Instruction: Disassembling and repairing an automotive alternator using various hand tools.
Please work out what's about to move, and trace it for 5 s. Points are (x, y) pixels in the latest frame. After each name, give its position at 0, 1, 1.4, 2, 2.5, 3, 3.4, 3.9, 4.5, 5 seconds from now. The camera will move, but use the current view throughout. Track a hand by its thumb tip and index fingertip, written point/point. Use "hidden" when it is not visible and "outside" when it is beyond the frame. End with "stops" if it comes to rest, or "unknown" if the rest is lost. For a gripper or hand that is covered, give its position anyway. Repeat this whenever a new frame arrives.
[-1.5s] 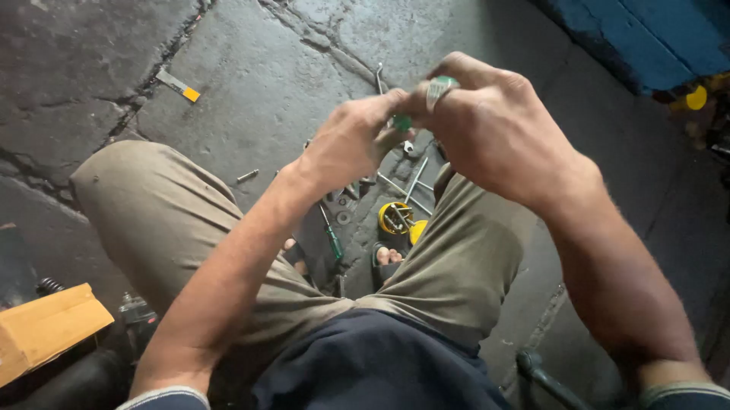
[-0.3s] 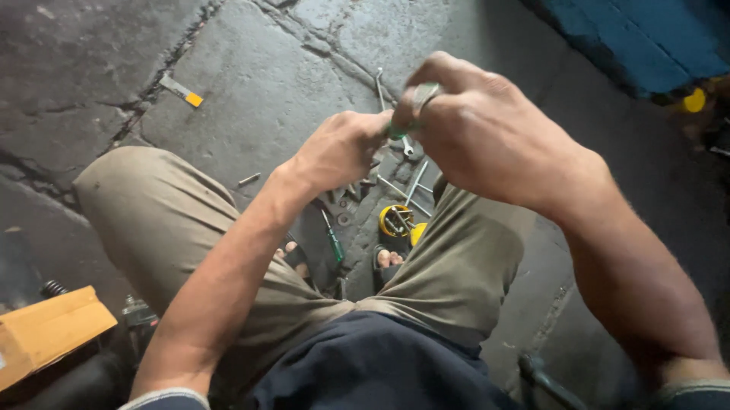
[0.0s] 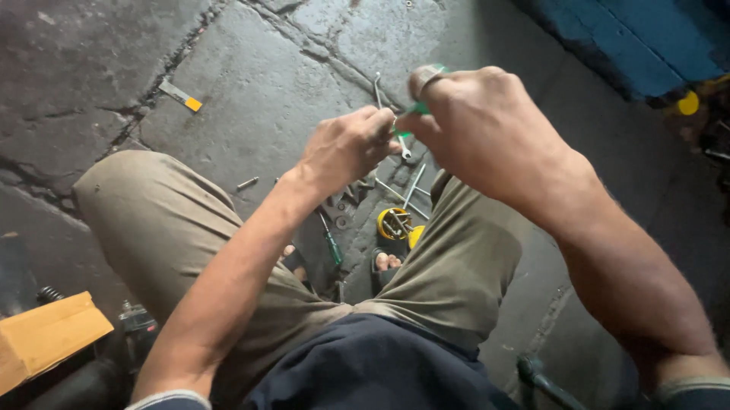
large green-handled screwdriver with yellow shaft: (415, 110) (408, 116) (401, 135) (404, 124) (396, 127) (392, 134) (387, 129) (269, 84) (186, 107) (161, 119)
left hand: (399, 149)/(387, 126) (402, 149)/(379, 132) (386, 147)/(390, 141) (401, 149)/(387, 133) (389, 149)/(389, 142) (372, 153)/(381, 141) (372, 162)/(384, 146) (326, 111)/(320, 112) (269, 124)/(266, 122) (250, 127)/(247, 124)
right hand: (410, 121)/(427, 103) (405, 128)/(407, 101) (401, 152)/(385, 119) (393, 146)/(397, 99) (386, 150)/(384, 103) (398, 140)/(374, 114) (390, 138)/(358, 88) (371, 159)/(371, 151) (363, 166)/(362, 158) (368, 163)/(367, 158)

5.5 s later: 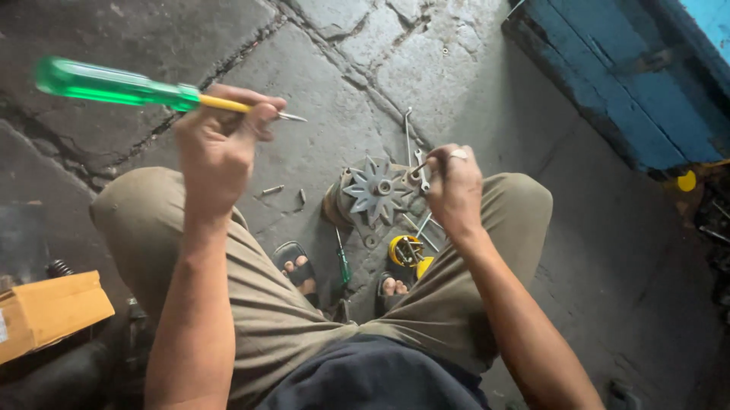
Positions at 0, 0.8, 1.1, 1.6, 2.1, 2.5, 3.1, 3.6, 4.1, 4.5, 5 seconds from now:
large green-handled screwdriver with yellow shaft: (173, 97) outside (10, 144) (296, 164) (408, 195) (410, 199) (403, 203) (396, 218) (391, 232) (402, 232) (398, 224)
metal alternator screw: (419, 167) (299, 215) (287, 204) (282, 188) stops
left hand: (270, 103)/(267, 100) (78, 108)/(76, 106) (95, 112)/(97, 109) (343, 206)/(345, 196) (390, 222)/(403, 206) (385, 222)/(396, 208) (387, 221)/(393, 207) (388, 227)/(396, 212) (386, 228)/(396, 215) (387, 226)/(397, 221) (394, 229)/(387, 223)
right hand: (433, 158)/(432, 154) (306, 214)/(303, 215) (300, 205)/(295, 211) (399, 261)/(386, 252) (413, 217)/(436, 135) (430, 202)/(413, 179) (426, 209)/(405, 189) (394, 241)/(395, 210) (394, 251)/(396, 228) (432, 238)/(407, 227) (426, 205)/(408, 235)

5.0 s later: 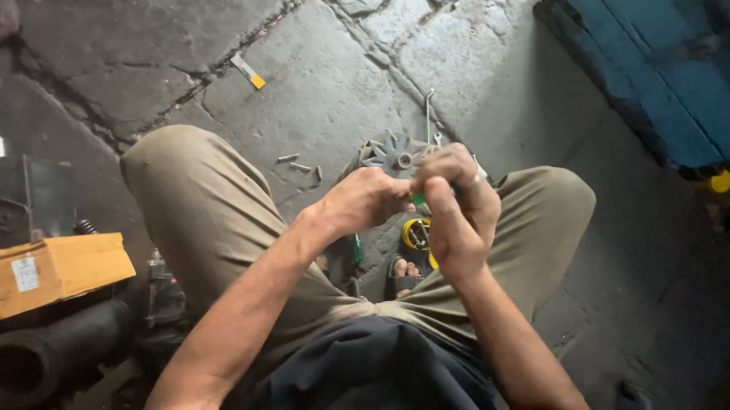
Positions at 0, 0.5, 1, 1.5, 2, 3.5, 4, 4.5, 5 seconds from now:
large green-handled screwdriver with yellow shaft: (417, 198) (429, 190) (437, 209) (437, 218) (431, 219) (428, 201) (425, 185) (422, 182) (411, 190)
left hand: (411, 207)/(404, 202) (419, 207)/(416, 196) (409, 212)/(433, 198) (406, 217)/(421, 203) (402, 223)/(415, 203) (421, 222)/(430, 200) (418, 197)/(428, 180) (398, 201)/(415, 188) (397, 208)/(411, 203)
right hand: (452, 171)/(430, 202) (431, 182)/(427, 157) (408, 214)/(422, 180) (406, 225)/(427, 180) (407, 236)/(450, 198) (469, 176)/(478, 214) (444, 147)/(437, 179) (462, 144)/(445, 175) (438, 190)/(463, 194)

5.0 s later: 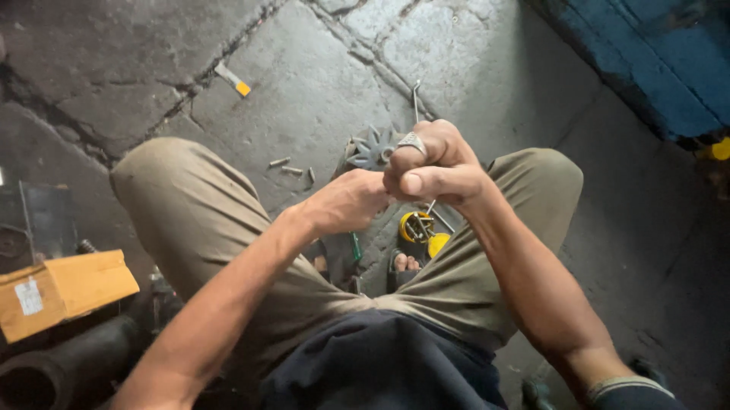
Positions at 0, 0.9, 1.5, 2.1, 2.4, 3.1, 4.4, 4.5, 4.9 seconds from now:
large green-handled screwdriver with yellow shaft: (394, 184) (411, 195) (411, 194) (417, 190) (419, 189) (406, 196) (414, 197) (409, 199) (402, 200)
left hand: (385, 205)/(398, 199) (383, 210)/(417, 185) (390, 206)/(406, 197) (402, 206)/(407, 187) (389, 210)/(415, 189) (403, 204)/(397, 187) (379, 209)/(413, 199) (381, 206)/(400, 197) (394, 210)/(398, 185)
right hand: (413, 181)/(441, 184) (426, 226)/(410, 208) (411, 221)/(423, 197) (422, 219)/(403, 191) (429, 220)/(407, 182) (420, 223)/(420, 201) (419, 228)/(404, 200) (410, 230)/(411, 171) (425, 232)/(393, 210)

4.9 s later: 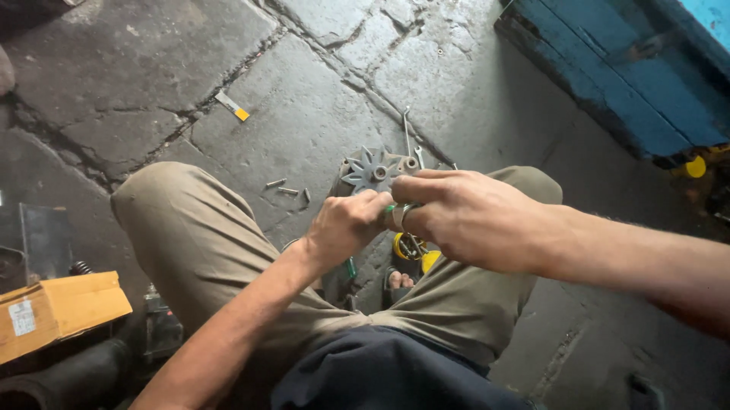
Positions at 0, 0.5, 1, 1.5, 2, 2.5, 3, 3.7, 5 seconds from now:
large green-handled screwdriver with yellow shaft: (394, 211) (403, 201) (410, 202) (396, 213) (410, 200) (401, 194) (400, 206) (408, 203) (398, 209)
left hand: (388, 221)/(390, 197) (381, 211)/(393, 200) (391, 213)/(399, 195) (377, 224)/(388, 221) (387, 212)/(393, 199) (385, 208)/(382, 196) (380, 219)/(393, 208) (384, 212)/(400, 198) (374, 215)/(397, 196)
right hand: (415, 241)/(383, 221) (399, 221)/(395, 166) (388, 213)/(412, 193) (389, 219)/(381, 191) (386, 211)/(395, 179) (393, 213)/(396, 186) (386, 218)/(380, 190) (392, 215)/(403, 167) (390, 218)/(386, 172)

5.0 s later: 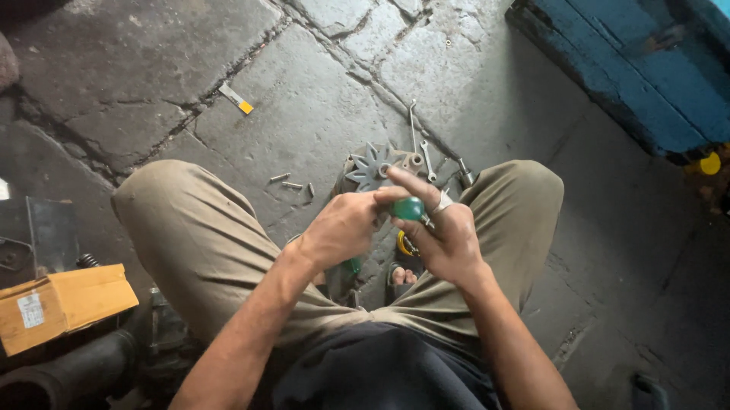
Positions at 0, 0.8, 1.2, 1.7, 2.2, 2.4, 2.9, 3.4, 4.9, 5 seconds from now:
large green-handled screwdriver with yellow shaft: (405, 210) (411, 204) (413, 207) (411, 207) (413, 207) (407, 200) (412, 215) (409, 211) (425, 203) (429, 207)
left hand: (381, 215)/(404, 195) (383, 223)/(404, 194) (384, 212)/(393, 202) (382, 213)/(393, 204) (388, 213)/(391, 205) (379, 216)/(392, 199) (385, 217)/(386, 204) (373, 220)/(389, 201) (370, 216)/(377, 205) (367, 216)/(376, 206)
right hand: (397, 218)/(394, 172) (388, 217)/(385, 190) (383, 220)/(381, 184) (383, 222)/(380, 184) (383, 221)/(383, 182) (384, 222)/(391, 183) (380, 220)/(390, 208) (388, 216)/(390, 190) (393, 212)/(398, 194) (396, 211)/(399, 200)

